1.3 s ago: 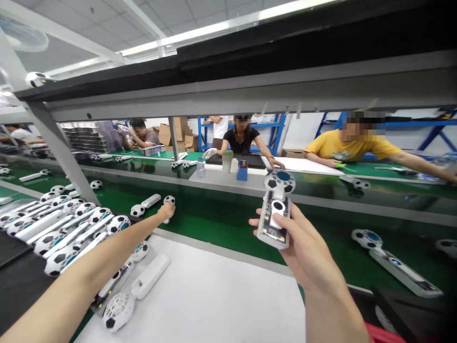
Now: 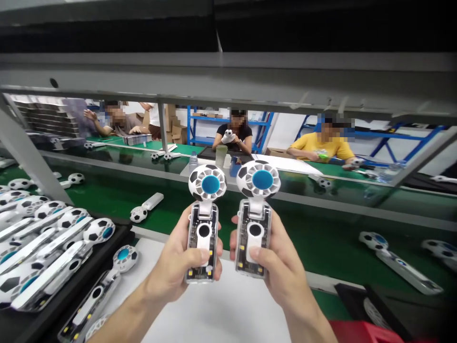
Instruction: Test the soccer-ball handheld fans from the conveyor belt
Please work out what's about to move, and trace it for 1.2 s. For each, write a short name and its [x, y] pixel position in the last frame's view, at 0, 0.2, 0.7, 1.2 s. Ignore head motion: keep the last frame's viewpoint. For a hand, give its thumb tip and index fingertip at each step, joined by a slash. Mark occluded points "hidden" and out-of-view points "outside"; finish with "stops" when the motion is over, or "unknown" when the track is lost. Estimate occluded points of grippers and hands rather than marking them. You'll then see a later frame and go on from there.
soccer-ball handheld fan: [204, 223] [202, 223] [198, 222] [189, 221]

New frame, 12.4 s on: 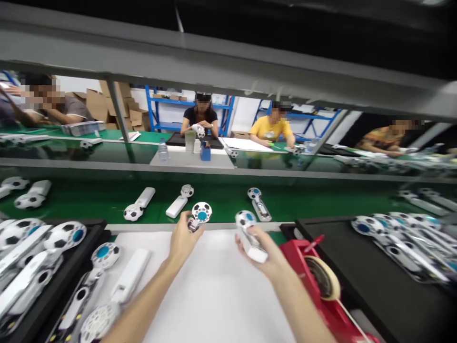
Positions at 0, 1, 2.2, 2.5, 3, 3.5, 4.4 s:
soccer-ball handheld fan: [198, 218] [184, 209] [171, 203] [173, 207] [155, 199] [169, 202] [173, 206]
soccer-ball handheld fan: hidden [226, 199] [240, 190] [249, 184] stops
soccer-ball handheld fan: [180, 201] [180, 201] [236, 181] [238, 180] [188, 199] [199, 193] [204, 192]
left hand: [203, 226]/[195, 215] [192, 215]/[182, 202] [175, 206]/[174, 191] [177, 211]/[175, 188] [161, 203]/[162, 184] [180, 217]/[175, 188] [182, 215]/[181, 192]

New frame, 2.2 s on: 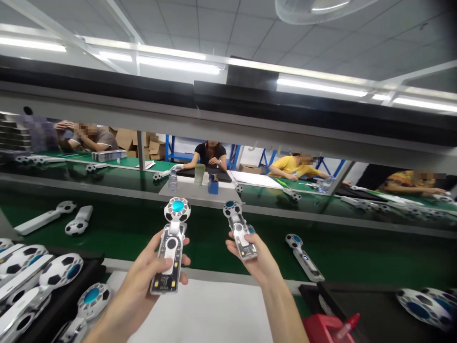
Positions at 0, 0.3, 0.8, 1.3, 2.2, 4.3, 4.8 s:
soccer-ball handheld fan: [171, 247] [173, 252] [157, 240] [171, 247] [174, 252] [200, 244] [200, 244]
soccer-ball handheld fan: [240, 231] [240, 237] [193, 256] [204, 247] [211, 246] hidden hidden
soccer-ball handheld fan: [79, 220] [79, 220] [79, 220] [79, 220] [79, 220] [142, 228] [153, 224]
left hand: [175, 252]/[177, 231] [177, 258]/[178, 228] [162, 247]/[166, 223] [178, 268]/[178, 229] [181, 266]/[184, 235] [153, 217]/[147, 215] [158, 213]/[154, 209]
right hand: [240, 234]/[235, 229] [242, 243]/[234, 228] [200, 264]/[192, 237] [205, 264]/[213, 225] [210, 259]/[216, 225] unknown

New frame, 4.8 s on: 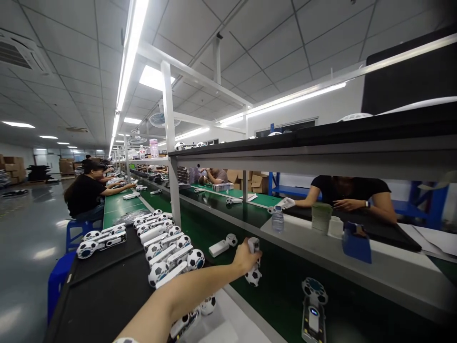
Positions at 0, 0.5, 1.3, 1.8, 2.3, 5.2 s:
soccer-ball handheld fan: [253, 261] [238, 264] [260, 265] [265, 267] [254, 262] hidden
soccer-ball handheld fan: [223, 246] [223, 246] [223, 246] [223, 246] hidden [316, 314]
left hand: [259, 250]/[255, 243] [263, 268]/[260, 268] [273, 275]/[273, 277] [279, 280]/[282, 286] [277, 274]/[277, 282] unknown

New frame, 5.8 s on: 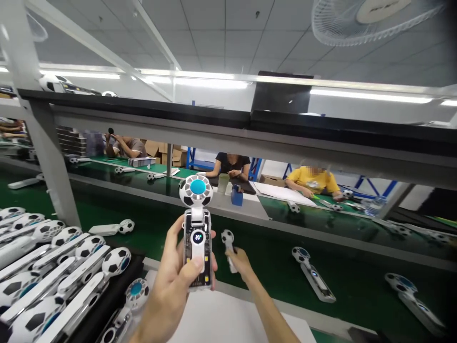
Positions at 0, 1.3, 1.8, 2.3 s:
soccer-ball handheld fan: [198, 232] [215, 285] [211, 331] outside
soccer-ball handheld fan: [230, 251] [276, 247] [287, 249] [330, 299]
left hand: [203, 244]/[190, 215] [219, 260]/[216, 253] unknown
right hand: [225, 250]/[228, 249] [279, 266]/[268, 238] [291, 274]/[282, 234] [340, 336]/[309, 274]

